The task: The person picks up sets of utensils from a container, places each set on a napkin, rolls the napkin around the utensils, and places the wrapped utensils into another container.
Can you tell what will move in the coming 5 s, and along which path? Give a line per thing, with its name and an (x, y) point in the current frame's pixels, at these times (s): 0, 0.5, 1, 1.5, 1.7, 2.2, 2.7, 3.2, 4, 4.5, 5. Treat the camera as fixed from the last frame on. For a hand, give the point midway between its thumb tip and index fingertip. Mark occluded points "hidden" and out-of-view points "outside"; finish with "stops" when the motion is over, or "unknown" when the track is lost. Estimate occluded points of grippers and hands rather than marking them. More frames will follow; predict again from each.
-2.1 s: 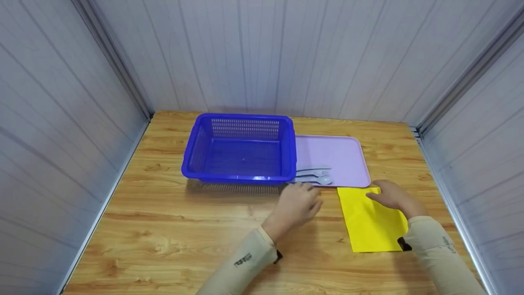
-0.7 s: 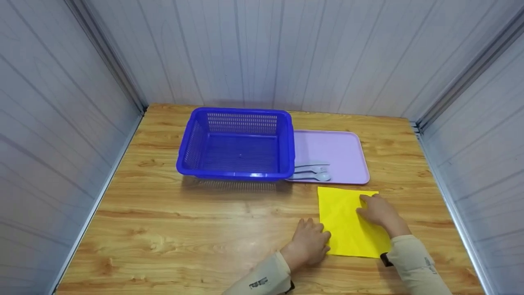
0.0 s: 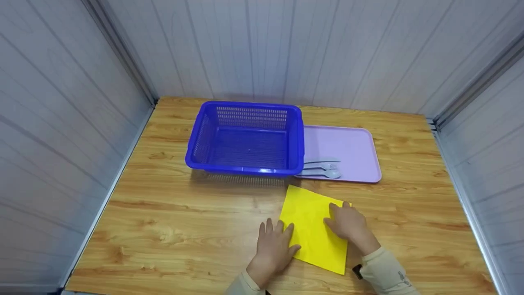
yellow napkin: (314, 229) (298, 231) (292, 230) stops
gray plastic spoon: (319, 174) (319, 174) (319, 174) (319, 174) (319, 174) (319, 174) (303, 171) (305, 172) (294, 190) (293, 190) (288, 199)
left hand: (295, 234) (280, 228) (278, 233) (281, 240) stops
right hand: (326, 212) (313, 230) (308, 240) (310, 235) (310, 208) (305, 175) (308, 176) (310, 177) (296, 191) (283, 201) (273, 212)

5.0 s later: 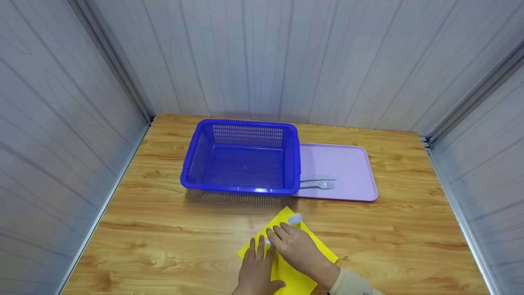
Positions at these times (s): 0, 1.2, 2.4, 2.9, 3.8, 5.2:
gray plastic spoon: (285, 227) (278, 236) (278, 243) (277, 245) stops
gray plastic fork: (313, 185) (313, 185) (313, 185) (313, 185) (313, 185) (326, 187)
right hand: (269, 233) (272, 248) (271, 257) (270, 260) (269, 262) (303, 186)

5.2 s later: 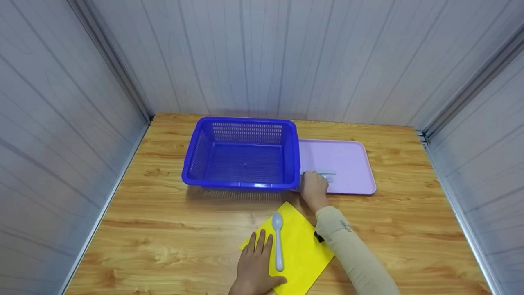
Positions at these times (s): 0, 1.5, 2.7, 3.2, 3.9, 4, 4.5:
gray plastic fork: (326, 179) (320, 178) (288, 227) stops
right hand: (302, 181) (313, 187) (284, 232) stops

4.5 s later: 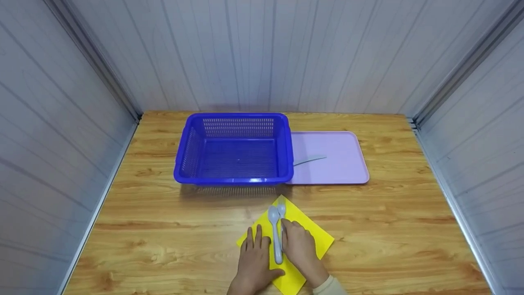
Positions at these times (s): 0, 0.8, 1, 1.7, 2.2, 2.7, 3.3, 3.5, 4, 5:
gray plastic knife: (306, 160) (306, 160) (310, 158) (316, 159) (312, 153) (318, 160) (309, 180) (307, 192) (296, 211) (291, 218)
right hand: (279, 224) (295, 167) (290, 165) (297, 167) (308, 163) (314, 171) (308, 193) (305, 203) (292, 222) (285, 226)

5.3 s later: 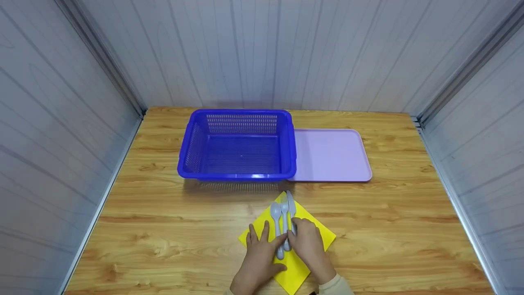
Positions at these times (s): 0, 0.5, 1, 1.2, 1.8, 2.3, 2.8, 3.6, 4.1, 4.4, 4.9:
yellow napkin: (292, 250) (292, 250) (292, 250) (292, 250) (292, 250) (292, 250) (301, 241) (299, 238) (297, 235) stops
left hand: (286, 248) (282, 248) (282, 252) (282, 253) (282, 252) (277, 254) (283, 260) (281, 256) (277, 248) (277, 245) (283, 251)
right hand: (286, 225) (288, 228) (288, 239) (288, 238) (286, 238) (288, 259) (292, 272) (293, 256) (290, 246) (294, 243) (296, 237)

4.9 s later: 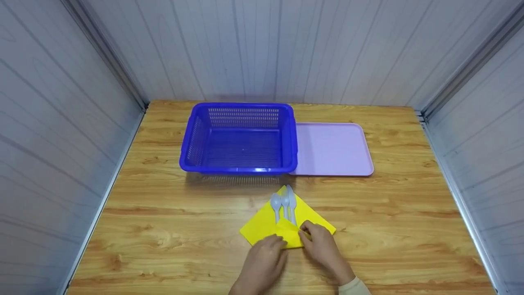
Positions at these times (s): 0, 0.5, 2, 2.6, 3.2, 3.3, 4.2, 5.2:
yellow napkin: (287, 227) (286, 225) (286, 224) (275, 225) (276, 224) (276, 224) (276, 220) (275, 218)
left hand: (283, 244) (295, 247) (297, 247) (294, 247) (287, 236) (286, 234) (275, 227) (272, 226)
right hand: (296, 231) (297, 229) (312, 224) (290, 233) (286, 237) (285, 239) (281, 235) (275, 223)

